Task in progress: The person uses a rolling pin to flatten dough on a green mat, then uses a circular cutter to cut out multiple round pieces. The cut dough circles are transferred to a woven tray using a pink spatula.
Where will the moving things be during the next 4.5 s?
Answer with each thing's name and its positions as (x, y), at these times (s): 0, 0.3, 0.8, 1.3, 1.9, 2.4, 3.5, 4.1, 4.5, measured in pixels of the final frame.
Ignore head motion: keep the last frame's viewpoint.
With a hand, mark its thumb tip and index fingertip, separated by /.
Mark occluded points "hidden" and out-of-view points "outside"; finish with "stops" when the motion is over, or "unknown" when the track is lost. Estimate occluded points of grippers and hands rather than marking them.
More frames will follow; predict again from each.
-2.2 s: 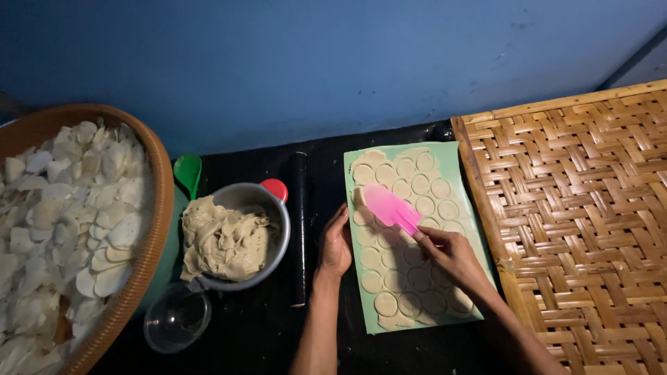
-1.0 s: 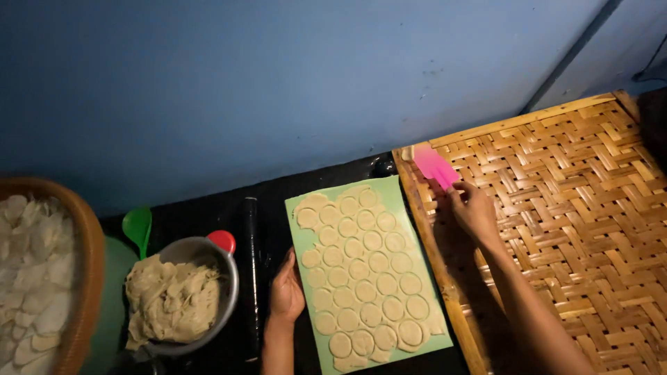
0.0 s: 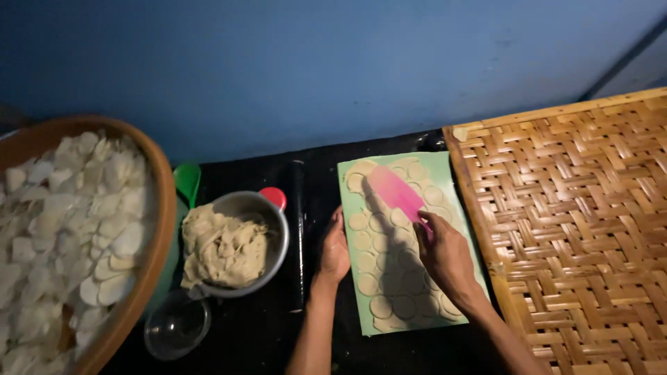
pink spatula: (396, 194) (396, 197) (393, 195) (392, 194) (408, 183) (496, 152) (418, 195) (418, 197) (413, 195)
round dough piece: (356, 182) (356, 182) (356, 182) (359, 183) (377, 166) (476, 132) (471, 131) stops
right hand: (416, 225)/(420, 214) (414, 226)/(418, 216) (414, 223)/(418, 214) (414, 220)/(417, 211) (429, 217)/(424, 214) (504, 179)/(511, 175) (438, 229)/(442, 219) (437, 227)/(442, 216) (433, 223)/(440, 215)

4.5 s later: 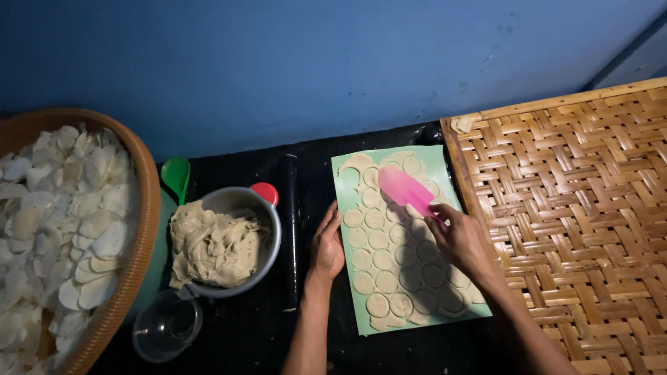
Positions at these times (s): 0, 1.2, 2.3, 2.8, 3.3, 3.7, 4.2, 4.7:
pink spatula: (406, 190) (431, 184) (504, 141) (444, 184) (433, 186) (426, 190) (421, 188) (496, 148)
round dough piece: (372, 177) (401, 148) (474, 123) stops
round dough piece: (392, 167) (392, 167) (392, 167) (392, 167) (392, 167) (392, 167) (392, 166) (478, 124)
right hand: (428, 218)/(434, 209) (453, 206)/(441, 205) (511, 164)/(520, 160) (462, 215)/(468, 203) (450, 215)/(457, 204) (445, 220)/(450, 211) (442, 217)/(436, 218) (504, 179)/(511, 175)

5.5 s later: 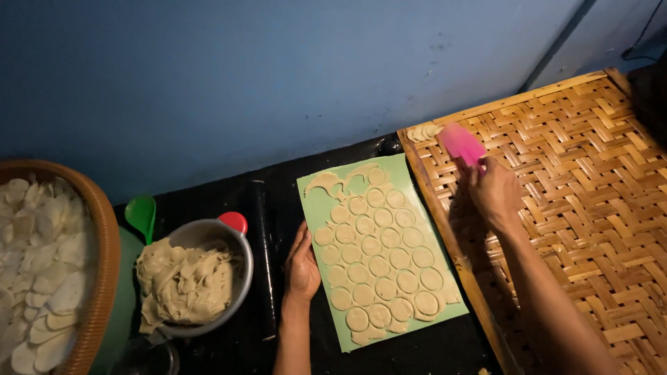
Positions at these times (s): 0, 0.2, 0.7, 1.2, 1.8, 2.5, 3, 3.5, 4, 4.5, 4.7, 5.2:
pink spatula: (463, 146) (462, 144) (414, 193) (404, 197) (416, 181) (466, 147) (434, 178) (435, 210) (430, 214) (425, 206) (449, 179) (475, 134)
round dough piece: (376, 177) (376, 177) (376, 177) (374, 179) (387, 161) (441, 128) stops
round dough piece: (395, 199) (395, 199) (395, 199) (395, 199) (395, 199) (395, 199) (395, 199) (395, 199) (396, 200) (403, 186) (428, 158) (452, 116)
right hand: (472, 166)/(480, 163) (475, 168)/(483, 165) (431, 218)/(437, 209) (422, 221)/(427, 213) (436, 211)/(432, 204) (473, 167)/(481, 164) (452, 204)/(459, 196) (452, 239)/(458, 227) (449, 238)/(454, 231) (448, 237)/(442, 234) (462, 213)/(462, 207) (483, 155)/(490, 151)

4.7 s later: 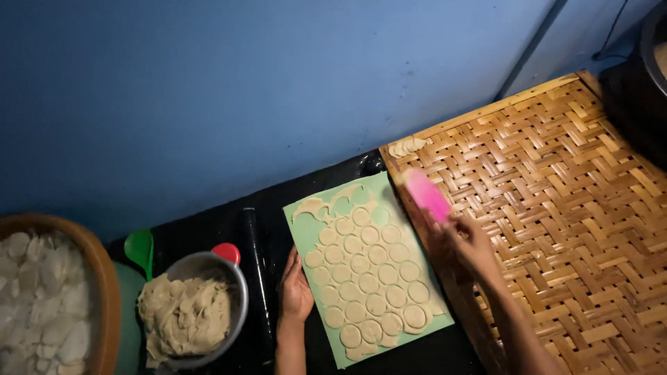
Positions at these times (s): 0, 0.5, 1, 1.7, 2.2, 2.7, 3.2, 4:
pink spatula: (428, 196) (449, 151) (457, 161) (422, 245) (413, 245) (434, 207) (450, 156) (436, 189)
round dough piece: (406, 177) (425, 137) (420, 147) stops
round dough piece: (391, 233) (391, 233) (391, 233) (391, 233) (386, 233) (415, 186) (430, 140) (421, 146)
right hand: (444, 229)/(444, 221) (458, 171)/(465, 166) (466, 184)/(473, 179) (440, 275)/(444, 264) (432, 273)/(438, 265) (447, 238)/(450, 231) (459, 178)/(465, 172) (450, 223)/(452, 216)

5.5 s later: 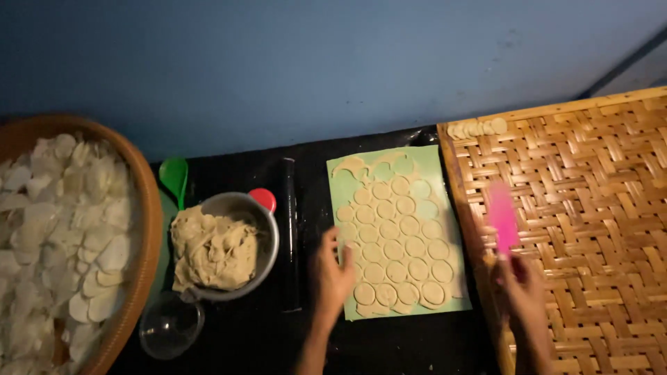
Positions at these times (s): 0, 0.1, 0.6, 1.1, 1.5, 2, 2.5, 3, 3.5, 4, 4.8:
pink spatula: (502, 217) (481, 223) (474, 220) (466, 218) (446, 217) (438, 220) (431, 214) (505, 169) (529, 136) (542, 134) (469, 209)
green mat with cut dough: (397, 231) (397, 231) (397, 231) (397, 231) (397, 231) (397, 231) (397, 231) (397, 231) (397, 231) (397, 231) (386, 203)
round dough piece: (405, 205) (405, 205) (405, 205) (405, 205) (405, 205) (407, 204) (407, 194) (489, 145) (510, 115) stops
left hand: (349, 245)/(338, 229) (337, 235)/(323, 223) (334, 186)/(332, 192) (331, 206)/(336, 194) (330, 209)/(334, 196) (330, 209)/(336, 196) (329, 208)/(334, 196) (328, 207)/(335, 194) (330, 204)/(335, 193) (334, 206)/(336, 192) (326, 180)/(330, 174)
right hand: (504, 259)/(500, 253) (486, 259)/(487, 253) (477, 258)/(489, 253) (476, 256)/(485, 247) (462, 250)/(468, 237) (456, 248)/(459, 240) (452, 246)/(450, 240) (509, 205)/(517, 199) (531, 160)/(538, 157) (541, 165)/(553, 154) (482, 247)/(490, 233)

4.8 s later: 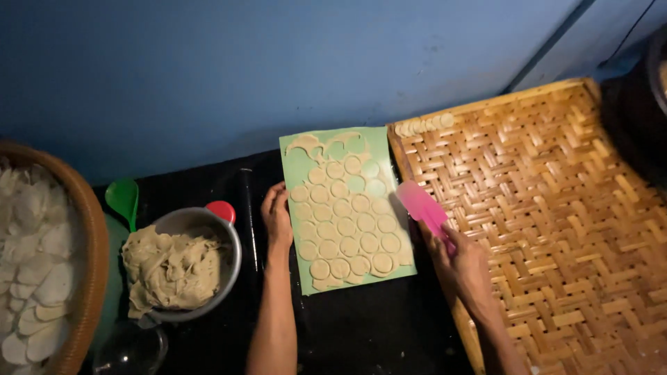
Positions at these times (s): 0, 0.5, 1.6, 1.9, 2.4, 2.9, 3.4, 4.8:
pink spatula: (423, 207) (420, 219) (441, 189) (480, 137) (486, 131) (416, 197) (405, 217) (485, 141)
round dough piece: (381, 206) (381, 206) (417, 167) (469, 116) (461, 114) stops
round dough piece: (361, 203) (361, 203) (361, 203) (361, 203) (361, 203) (361, 203) (361, 203) (479, 115)
right hand: (438, 241)/(444, 227) (437, 251)/(442, 236) (457, 224)/(457, 217) (485, 167)/(493, 162) (488, 160)/(497, 148) (433, 231)/(439, 218) (421, 247)/(423, 232) (486, 169)/(494, 163)

